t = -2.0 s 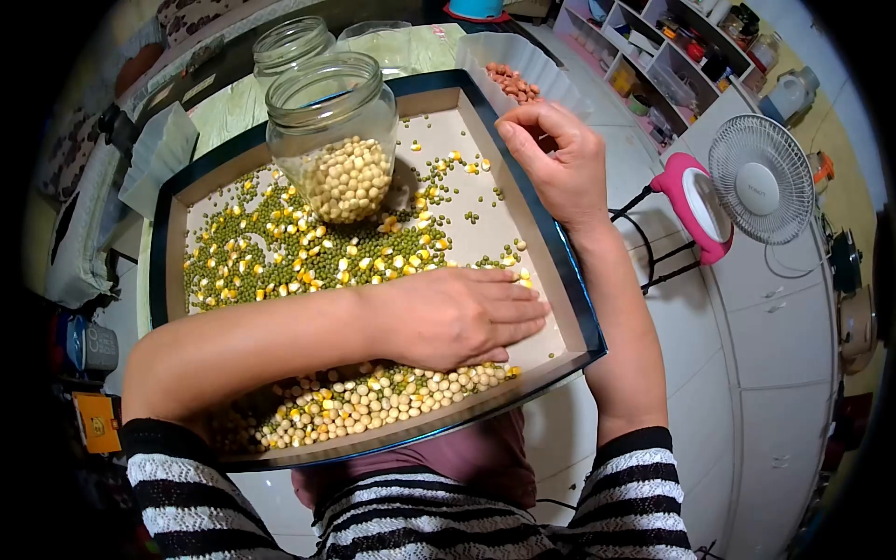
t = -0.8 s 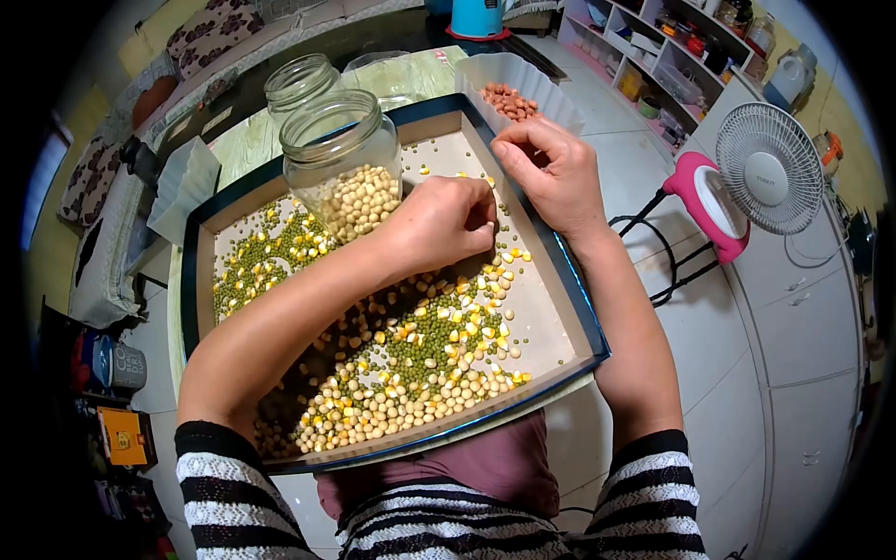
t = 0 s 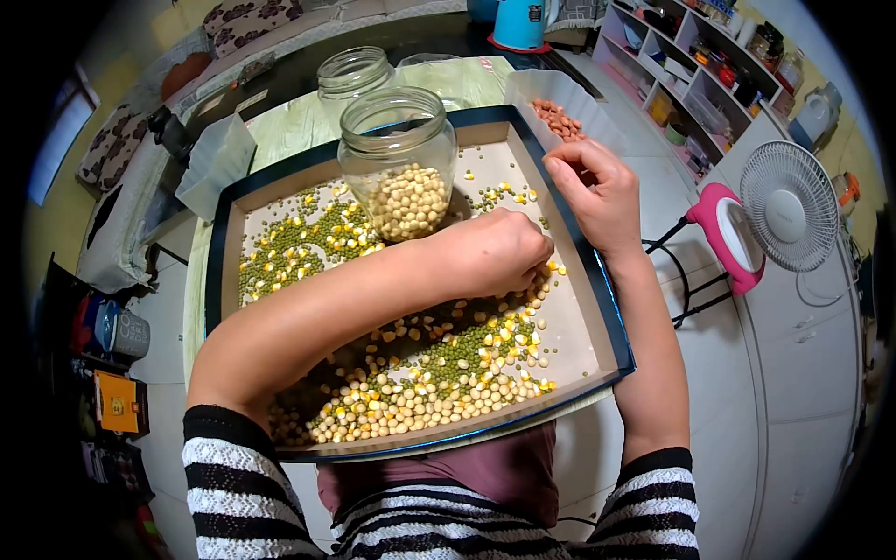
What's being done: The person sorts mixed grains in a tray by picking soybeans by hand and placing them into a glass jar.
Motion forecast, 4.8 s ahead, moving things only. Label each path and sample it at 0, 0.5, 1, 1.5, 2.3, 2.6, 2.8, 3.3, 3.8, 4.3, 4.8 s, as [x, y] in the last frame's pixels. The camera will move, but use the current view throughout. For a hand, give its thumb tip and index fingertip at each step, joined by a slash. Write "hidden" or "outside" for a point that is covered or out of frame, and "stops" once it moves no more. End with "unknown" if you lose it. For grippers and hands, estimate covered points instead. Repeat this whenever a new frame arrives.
pinch of pale soybeans: hidden hidden hidden hidden [540, 303] [519, 186] [415, 84] hidden hidden hidden hidden
left hand: [525, 270]/[527, 262] [423, 114]/[436, 100] [462, 146]/[479, 128] [523, 293]/[537, 281] [530, 303]/[541, 295] [499, 193]/[506, 175] [404, 99]/[406, 84] [521, 299]/[541, 282] [546, 323]/[550, 316] [508, 224]/[521, 214] [426, 151]/[435, 130]

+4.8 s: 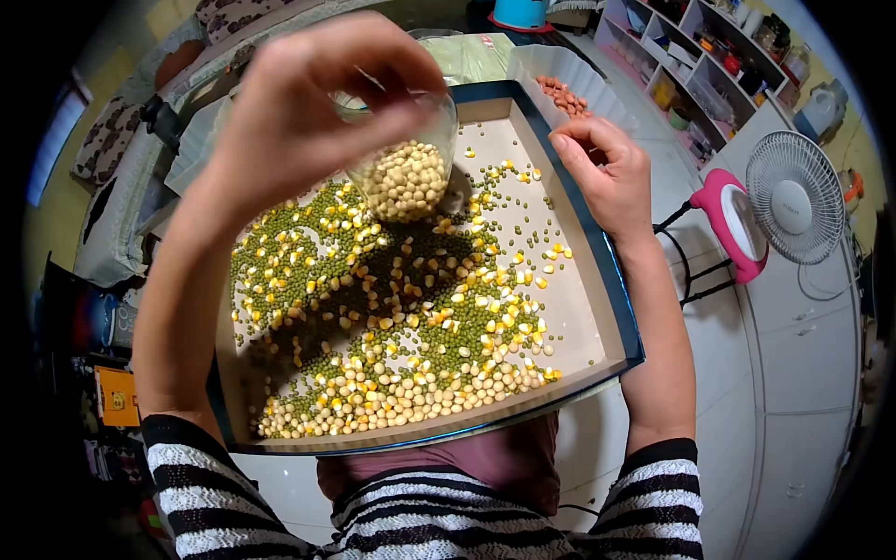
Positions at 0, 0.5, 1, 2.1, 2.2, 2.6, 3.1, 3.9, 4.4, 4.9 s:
left hand: [424, 123]/[434, 99] [514, 354]/[532, 343] [508, 339]/[518, 325] [538, 358]/[552, 348] [538, 356]/[551, 346] [545, 355]/[547, 342] [547, 321]/[563, 310] [471, 314]/[488, 298] [488, 349]/[494, 338] [493, 355]/[504, 346]

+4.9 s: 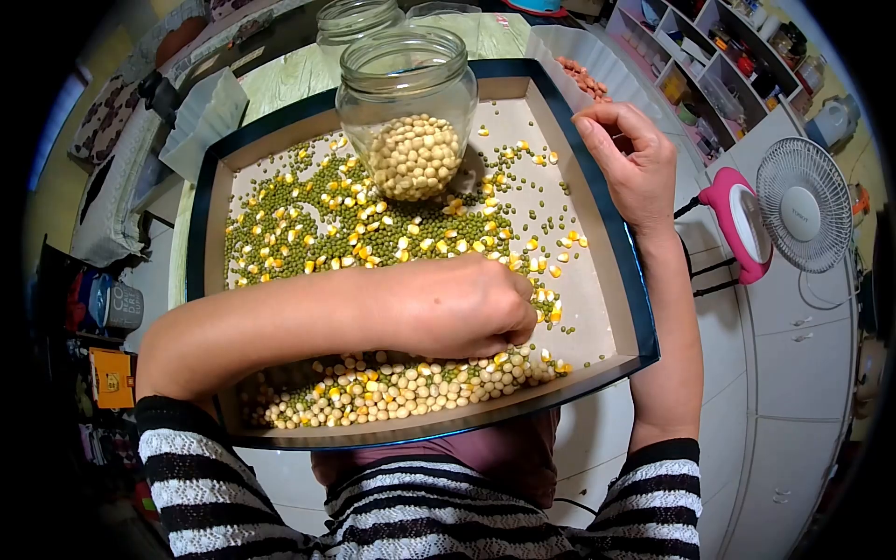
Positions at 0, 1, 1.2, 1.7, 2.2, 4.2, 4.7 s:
left hand: [506, 347]/[518, 339] [441, 68]/[458, 50] [517, 287]/[537, 269] [518, 362]/[543, 347] [526, 360]/[541, 345] [526, 360]/[525, 351] [537, 333]/[552, 321]

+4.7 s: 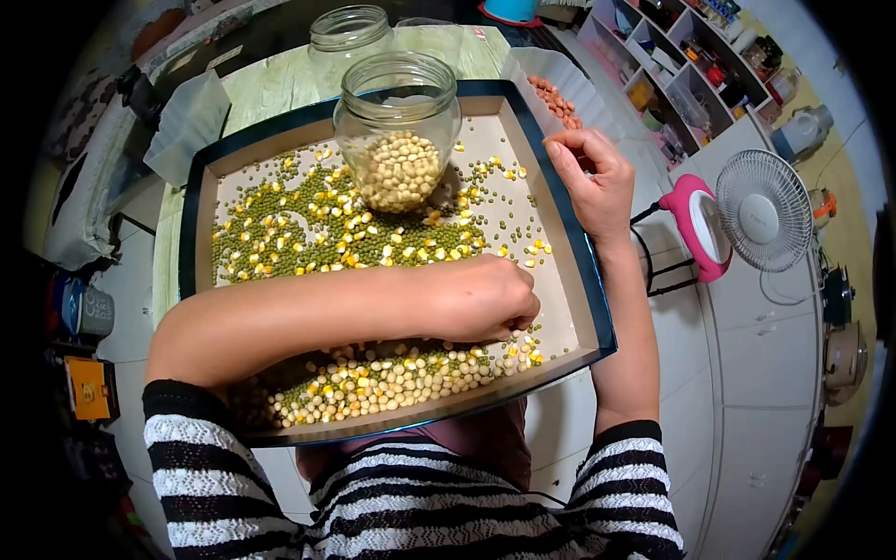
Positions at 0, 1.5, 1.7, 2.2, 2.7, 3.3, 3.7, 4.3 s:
left hand: [508, 331]/[521, 320] [405, 88]/[422, 69] [496, 276]/[517, 257] [511, 367]/[530, 354] [509, 355]/[523, 346] [513, 346]/[531, 341] [523, 346]/[530, 336] [411, 68]/[425, 52]

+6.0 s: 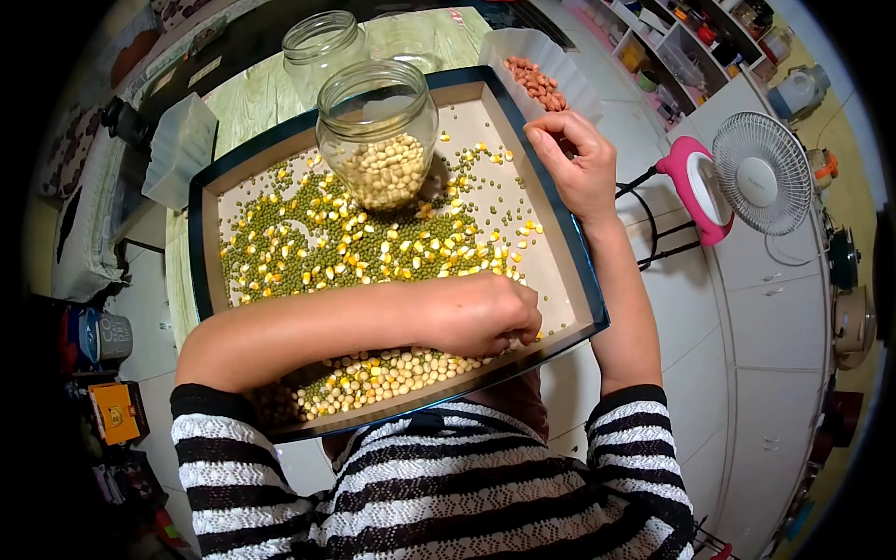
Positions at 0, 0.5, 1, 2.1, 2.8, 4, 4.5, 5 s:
left hand: [504, 344]/[521, 340] [516, 341]/[514, 334] [519, 345]/[520, 337] [396, 121]/[417, 109] [458, 350]/[475, 342] [357, 92]/[371, 71] [479, 353]/[499, 341] [503, 333]/[521, 324]

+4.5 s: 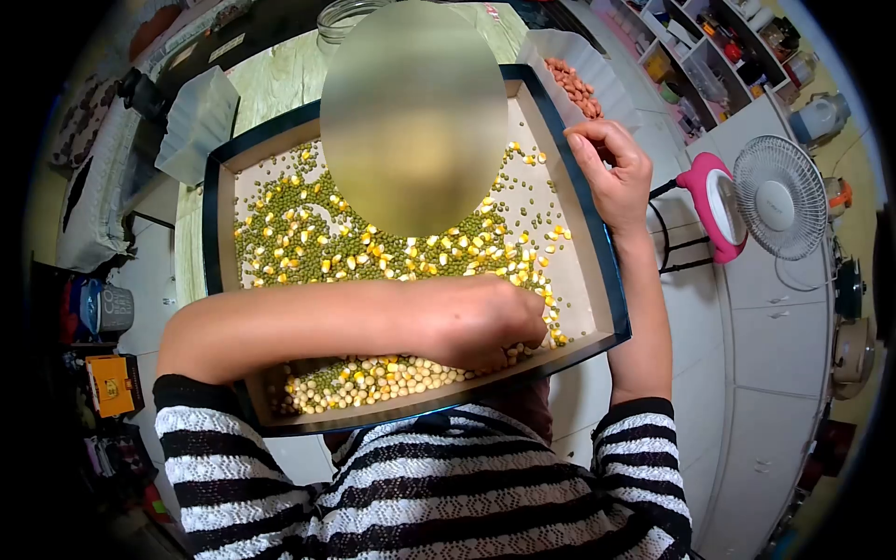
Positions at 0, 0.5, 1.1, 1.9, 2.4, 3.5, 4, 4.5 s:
left hand: [503, 357]/[523, 346] [525, 337]/[543, 330] [517, 332]/[540, 318] [532, 342]/[541, 335] [541, 291]/[550, 275] [537, 345]/[541, 340] [542, 330]/[548, 326] [547, 340]/[547, 336]

